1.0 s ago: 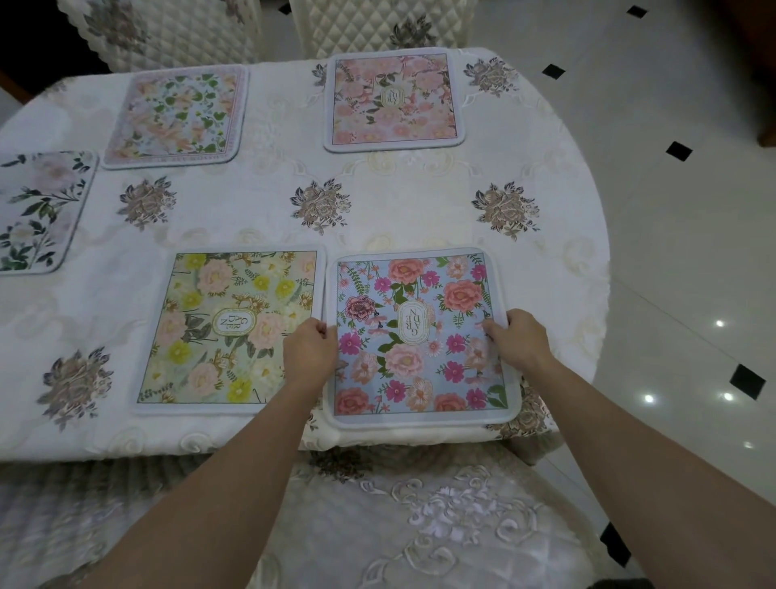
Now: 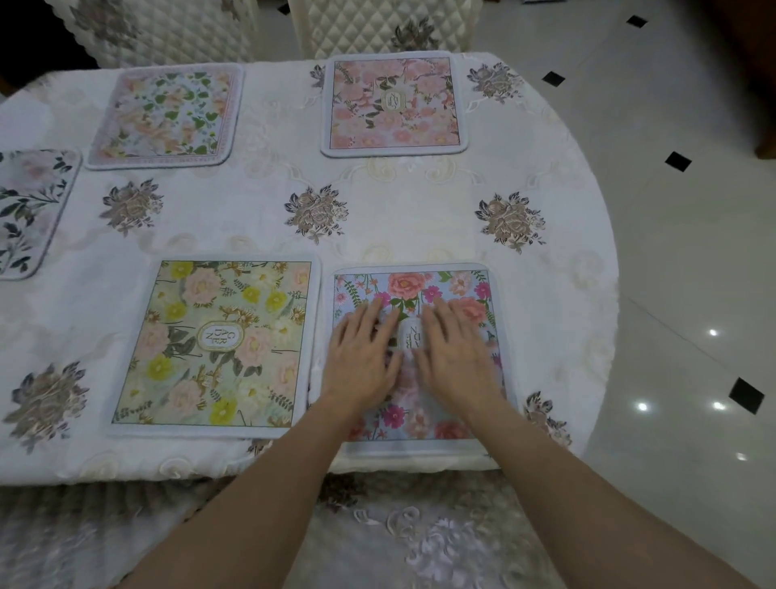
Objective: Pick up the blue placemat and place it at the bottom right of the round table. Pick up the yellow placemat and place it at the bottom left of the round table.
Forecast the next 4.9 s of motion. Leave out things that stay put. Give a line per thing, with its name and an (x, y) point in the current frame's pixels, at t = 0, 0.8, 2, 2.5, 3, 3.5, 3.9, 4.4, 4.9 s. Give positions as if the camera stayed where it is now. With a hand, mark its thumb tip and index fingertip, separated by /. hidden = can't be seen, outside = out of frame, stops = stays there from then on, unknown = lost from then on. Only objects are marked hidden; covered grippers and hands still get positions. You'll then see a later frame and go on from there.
yellow floral placemat: (217, 341) (217, 341) (217, 341) (217, 341) (218, 341) (199, 331) (146, 290) (26, 338) outside
left hand: (399, 346)/(392, 308) (384, 345)/(358, 293) (100, 369)/(85, 327) (113, 344)/(127, 324) (141, 325)/(124, 318) (88, 295)/(101, 317) (1, 253)/(21, 282) outside outside
right hand: (417, 347)/(432, 310) (464, 336)/(482, 296) (194, 343)/(216, 296) (272, 356)/(305, 331) (296, 343)/(310, 346) (284, 300)/(285, 323) (247, 246)/(258, 266) (142, 280)/(162, 300) (73, 317)/(99, 334)

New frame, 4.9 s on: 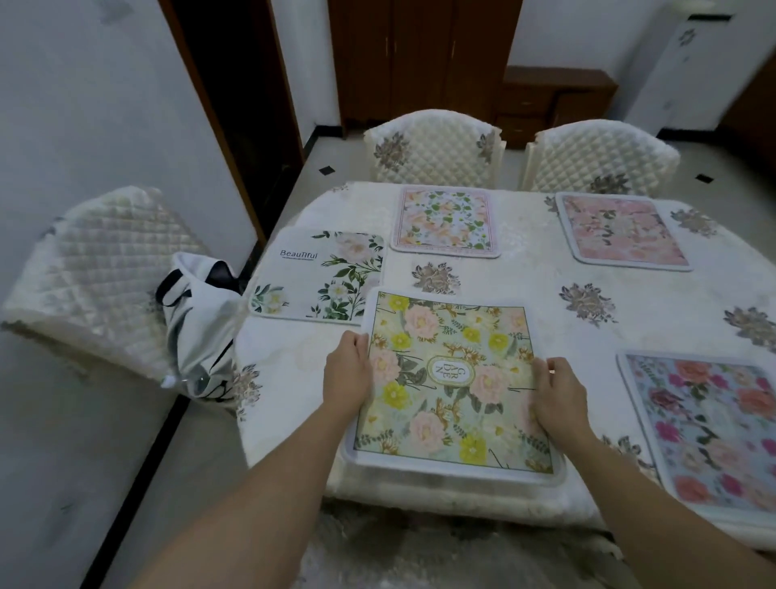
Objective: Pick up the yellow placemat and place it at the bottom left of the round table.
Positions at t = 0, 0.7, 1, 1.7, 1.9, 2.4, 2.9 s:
yellow floral placemat: (451, 379) (443, 398) (440, 399) stops
left hand: (361, 335)/(361, 356) (370, 365)/(368, 376) (367, 366)/(364, 374) (361, 372)/(357, 377) (360, 376)/(356, 377) (422, 391)/(422, 366) (407, 391)/(392, 356)
right hand: (539, 360)/(537, 376) (518, 386)/(517, 401) (515, 388)/(514, 404) (507, 388)/(517, 406) (507, 389)/(520, 407) (428, 389)/(435, 368) (460, 400)/(484, 369)

